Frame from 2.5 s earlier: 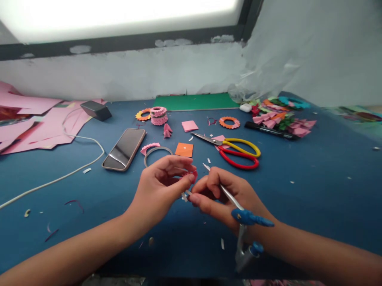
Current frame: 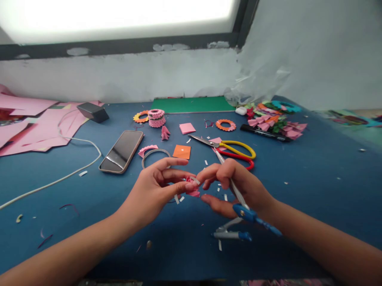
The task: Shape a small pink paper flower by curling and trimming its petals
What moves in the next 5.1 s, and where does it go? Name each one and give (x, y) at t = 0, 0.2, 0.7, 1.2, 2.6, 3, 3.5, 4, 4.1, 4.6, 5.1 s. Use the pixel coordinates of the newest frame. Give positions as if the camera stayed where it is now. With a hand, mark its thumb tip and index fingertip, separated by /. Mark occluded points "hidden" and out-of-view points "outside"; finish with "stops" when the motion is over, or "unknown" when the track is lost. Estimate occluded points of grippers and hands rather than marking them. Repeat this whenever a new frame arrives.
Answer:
small pink folded paper flower: (193, 187) (192, 188) (195, 189) (194, 186) (194, 190) (193, 191) (195, 191) (196, 191) (196, 191) (199, 191) (195, 187)
blue and silver drawing compass: (244, 212) (237, 216) (239, 216) (231, 206) (227, 218) (234, 210) (229, 215) (228, 217) (227, 215) (229, 204) (232, 204)
left hand: (197, 182)/(188, 164) (197, 184)/(189, 166) (196, 182)/(191, 169) (194, 181)/(189, 175) (196, 188)/(193, 179) (195, 187)/(192, 180) (194, 190)/(198, 185) (195, 193)/(198, 187) (195, 192)/(198, 186) (196, 193)/(197, 189) (192, 188)/(194, 184)
right hand: (206, 199)/(224, 191) (204, 203)/(223, 197) (203, 199)/(223, 195) (200, 186)/(219, 186) (202, 189)/(223, 198) (203, 194)/(226, 191) (201, 193)/(223, 196) (201, 194)/(223, 197) (200, 193)/(222, 195) (201, 188)/(222, 185) (199, 194)/(221, 185)

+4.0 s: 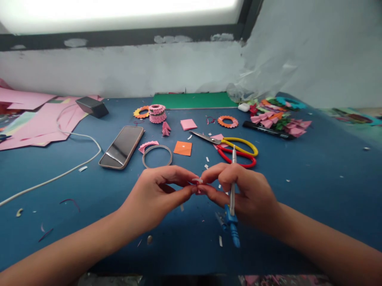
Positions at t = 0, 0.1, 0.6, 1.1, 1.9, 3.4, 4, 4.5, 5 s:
small pink folded paper flower: (198, 188) (198, 187) (202, 187) (198, 183) (194, 194) (199, 185) (192, 179) (195, 183) (198, 188)
blue and silver drawing compass: (231, 214) (230, 212) (234, 201) (237, 201) (243, 172) (207, 158) stops
small piece of clear tape: (198, 180) (198, 180) (202, 176) (198, 173) (200, 168) hidden hidden (202, 168) (201, 169)
left hand: (197, 189)/(200, 183) (197, 188)/(200, 182) (199, 189)/(199, 185) (194, 184)/(196, 180) (191, 199)/(202, 180) (197, 183)/(197, 164) (190, 172)/(191, 159) (194, 180)/(195, 165) (197, 179)/(192, 162)
right hand: (203, 190)/(227, 193) (202, 190)/(225, 192) (203, 184)/(226, 182) (201, 190)/(224, 181) (209, 163)/(215, 168) (201, 186)/(201, 188) (210, 178)/(210, 171) (204, 176)/(209, 171) (200, 184)/(207, 177)

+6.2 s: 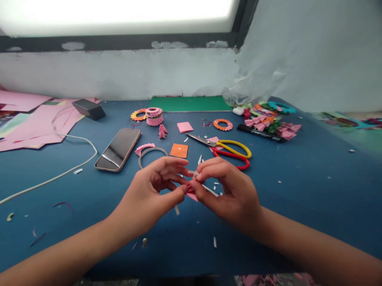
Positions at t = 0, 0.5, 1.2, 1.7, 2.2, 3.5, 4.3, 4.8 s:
small pink folded paper flower: (192, 191) (194, 188) (190, 189) (190, 191) (192, 189) (190, 186) (188, 185) (188, 180)
left hand: (194, 184)/(189, 165) (194, 183)/(187, 166) (193, 181)/(187, 169) (191, 180)/(186, 171) (194, 187)/(189, 174) (189, 185)/(187, 178) stops
right hand: (194, 184)/(200, 184) (197, 180)/(202, 180) (195, 184)/(198, 183) (195, 191)/(195, 195) (197, 189)/(196, 193) (196, 190)/(194, 194) (194, 191)/(189, 191) (193, 188)/(190, 189)

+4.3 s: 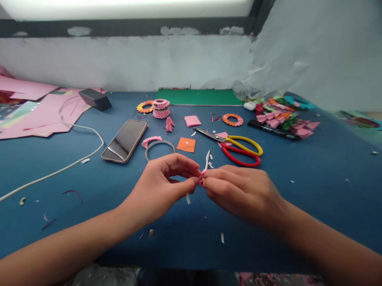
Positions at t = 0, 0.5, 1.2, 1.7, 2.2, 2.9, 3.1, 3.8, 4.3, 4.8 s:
small pink folded paper flower: (201, 179) (201, 174) (205, 175) (205, 177) (204, 180) (203, 181) (204, 186) (203, 190) (204, 186) (201, 184)
left hand: (203, 179)/(200, 172) (203, 177)/(202, 172) (203, 171)/(197, 165) (208, 172)/(198, 167) (204, 173)/(198, 166) (204, 178)/(198, 161) (204, 180)/(198, 163) (201, 185)/(196, 167) (203, 179)/(199, 165) (205, 178)/(198, 163)
right hand: (207, 186)/(202, 186) (206, 183)/(203, 184) (211, 171)/(208, 162) (205, 174)/(201, 172) (206, 176)/(198, 174) (204, 178)/(197, 176) (206, 177)/(199, 177) (203, 184)/(196, 186) (204, 175)/(203, 174) (201, 195)/(197, 196)

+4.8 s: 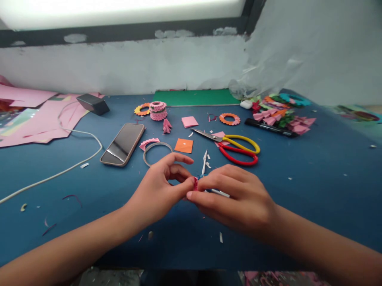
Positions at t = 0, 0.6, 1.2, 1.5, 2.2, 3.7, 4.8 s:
small pink folded paper flower: (196, 185) (197, 184) (201, 183) (202, 183) (198, 180) (199, 180) (196, 176)
right hand: (196, 195)/(192, 197) (197, 197)/(189, 197) (202, 172)/(202, 164) (200, 173)/(200, 161) (200, 180)/(201, 181) (204, 178)/(204, 180) (202, 183)/(197, 170)

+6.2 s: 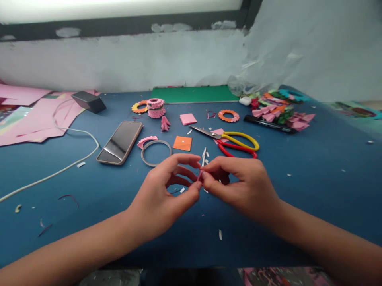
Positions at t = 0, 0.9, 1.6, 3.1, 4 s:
small pink folded paper flower: (200, 177) (200, 177) (193, 180) (191, 178) (192, 174)
left hand: (204, 181)/(200, 163) (199, 174)/(195, 159) (193, 167)/(189, 153) (187, 169)/(179, 124) (195, 180)/(196, 176)
right hand: (204, 175)/(202, 180) (206, 172)/(195, 172) (202, 180)/(188, 174) (202, 171)/(203, 167) (199, 177)/(201, 156)

